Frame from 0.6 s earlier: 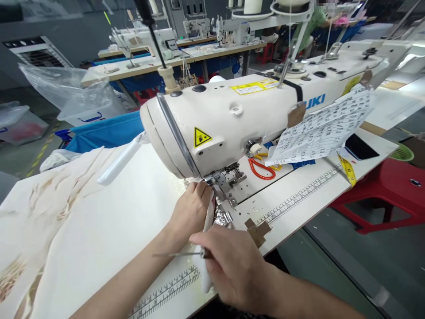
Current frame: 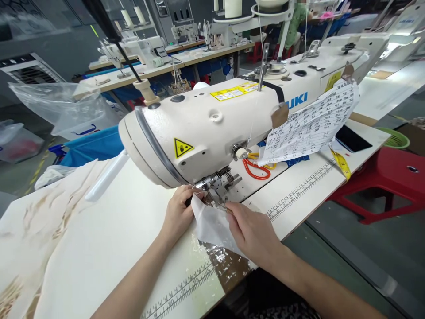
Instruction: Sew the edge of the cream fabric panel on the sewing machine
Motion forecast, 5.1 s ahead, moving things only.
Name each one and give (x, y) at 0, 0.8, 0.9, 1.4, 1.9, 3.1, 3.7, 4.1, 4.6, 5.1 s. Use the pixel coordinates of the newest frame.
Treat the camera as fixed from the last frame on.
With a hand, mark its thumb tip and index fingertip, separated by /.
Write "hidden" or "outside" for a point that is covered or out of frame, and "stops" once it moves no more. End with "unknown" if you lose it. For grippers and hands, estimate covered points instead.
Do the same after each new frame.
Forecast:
wooden-handled awl: (226, 210) (222, 208) (221, 207) (219, 207) (220, 208) (244, 244) (238, 234) (232, 230) (224, 221) (228, 228)
cream fabric panel: (214, 226) (211, 224) (211, 224) (212, 228) (211, 228) (226, 244) (227, 240) (224, 234) (216, 226) (217, 223)
left hand: (202, 194)/(204, 197) (203, 194)/(205, 196) (203, 194)/(204, 197) (203, 195)/(201, 196) (200, 195)/(201, 198) (210, 220)/(216, 197) (213, 225)/(217, 202) (214, 226)/(216, 205) (203, 212)/(207, 195) (213, 220)/(215, 202)
right hand: (231, 214)/(225, 206) (226, 212)/(220, 205) (226, 212)/(220, 204) (225, 213)/(219, 204) (225, 211)/(219, 202) (258, 247)/(241, 243) (249, 238)/(236, 234) (243, 234)/(230, 230) (232, 227)/(222, 221) (238, 234)/(225, 230)

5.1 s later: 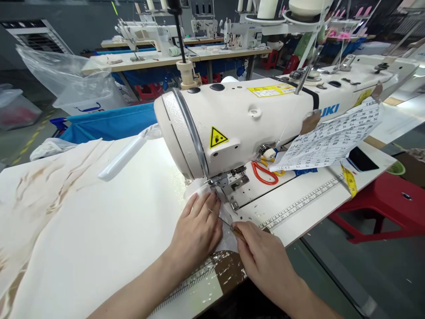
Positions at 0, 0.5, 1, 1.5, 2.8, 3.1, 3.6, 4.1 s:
wooden-handled awl: (234, 229) (260, 226) (260, 226) (259, 222) (223, 210) (219, 233) (207, 241) (194, 251)
cream fabric panel: (222, 222) (207, 198) (202, 193) (199, 189) (193, 178) (188, 174) stops
left hand: (219, 218)/(221, 200) (218, 222)/(221, 202) (220, 225)/(223, 205) (220, 223)/(221, 201) (208, 205)/(212, 190) (203, 220)/(207, 201) outside outside
right hand: (243, 236)/(230, 230) (262, 230)/(253, 227) (262, 230)/(253, 227) (262, 231)/(254, 213) (226, 223)/(216, 208) (226, 245)/(215, 232) unknown

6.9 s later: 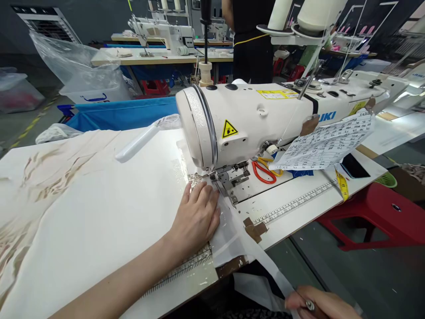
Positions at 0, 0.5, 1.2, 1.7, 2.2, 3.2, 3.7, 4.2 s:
wooden-handled awl: hidden hidden (265, 257) (256, 238) (254, 242) (248, 251) (241, 243) (227, 284)
cream fabric panel: (234, 235) (235, 227) (233, 221) (233, 221) (234, 244) (226, 224) (225, 218) (219, 223)
left hand: (218, 206)/(218, 190) (219, 209)/(219, 192) (220, 210)/(219, 192) (206, 202)/(215, 188) (212, 206)/(215, 190) (216, 209)/(219, 191) (214, 203)/(217, 187) (209, 186)/(211, 187)

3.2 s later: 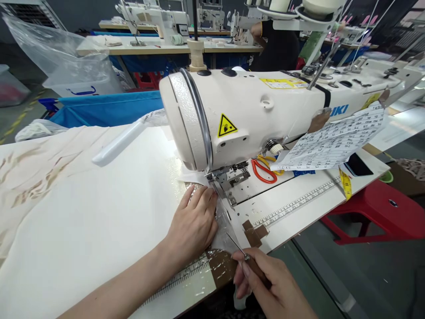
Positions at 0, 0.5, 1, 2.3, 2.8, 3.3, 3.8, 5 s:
wooden-handled awl: (248, 259) (241, 251) (225, 307) (226, 203) (227, 201) (225, 201) (222, 201) (222, 199)
cream fabric panel: (224, 229) (223, 222) (217, 230) (212, 204) (212, 203) stops
left hand: (213, 212)/(217, 192) (211, 205)/(214, 188) (205, 187)/(208, 188) (204, 187)/(207, 186) (204, 188)/(207, 186) (203, 188)/(207, 187) (206, 189)/(208, 187) (208, 185)/(205, 186)
right hand: (243, 259)/(229, 259) (239, 259)/(225, 255) (234, 287)/(215, 273) (232, 216)/(224, 204) (234, 215)/(225, 203) (232, 214)/(225, 203) (231, 216)/(225, 201) (229, 215)/(224, 201)

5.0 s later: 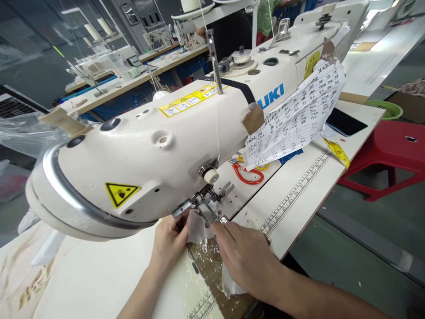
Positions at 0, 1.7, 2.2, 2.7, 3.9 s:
wooden-handled awl: (211, 224) hidden hidden (262, 281) (222, 244)
cream fabric panel: (200, 230) (236, 267) (245, 281) (245, 302) (221, 289)
left hand: (191, 214)/(192, 215) (192, 239)/(204, 217) (188, 240)/(202, 216) (192, 234)/(201, 217) (188, 232)/(195, 217)

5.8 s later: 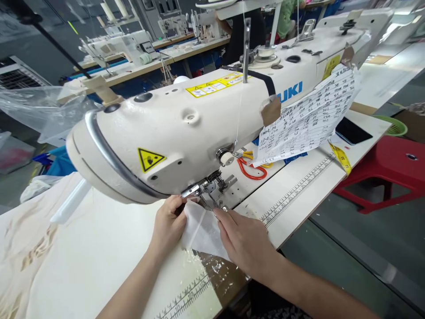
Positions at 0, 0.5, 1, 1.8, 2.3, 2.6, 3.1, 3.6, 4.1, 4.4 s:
wooden-handled awl: (214, 211) (212, 211) (212, 209) (213, 209) (213, 211) (225, 235) (239, 266) (236, 252) (229, 245) (224, 243)
cream fabric panel: (203, 230) (203, 230) (202, 229) (203, 230) (206, 232) (212, 250) (222, 261) (224, 258) (224, 251) (221, 248)
left hand: (192, 203)/(195, 200) (192, 203)/(197, 202) (192, 203)/(192, 204) (192, 201)/(194, 200) (191, 204)/(197, 203) (192, 212)/(203, 205) (200, 226)/(206, 205) (203, 226)/(204, 203) (207, 234)/(208, 208) (208, 237)/(210, 211)
right hand: (223, 222)/(214, 211) (222, 222)/(213, 209) (223, 223)/(214, 210) (221, 222)/(214, 209) (220, 220)/(213, 207) (233, 246)/(223, 235) (251, 268)/(233, 255) (250, 257)/(232, 248) (244, 249)/(228, 243) (238, 248)/(223, 243)

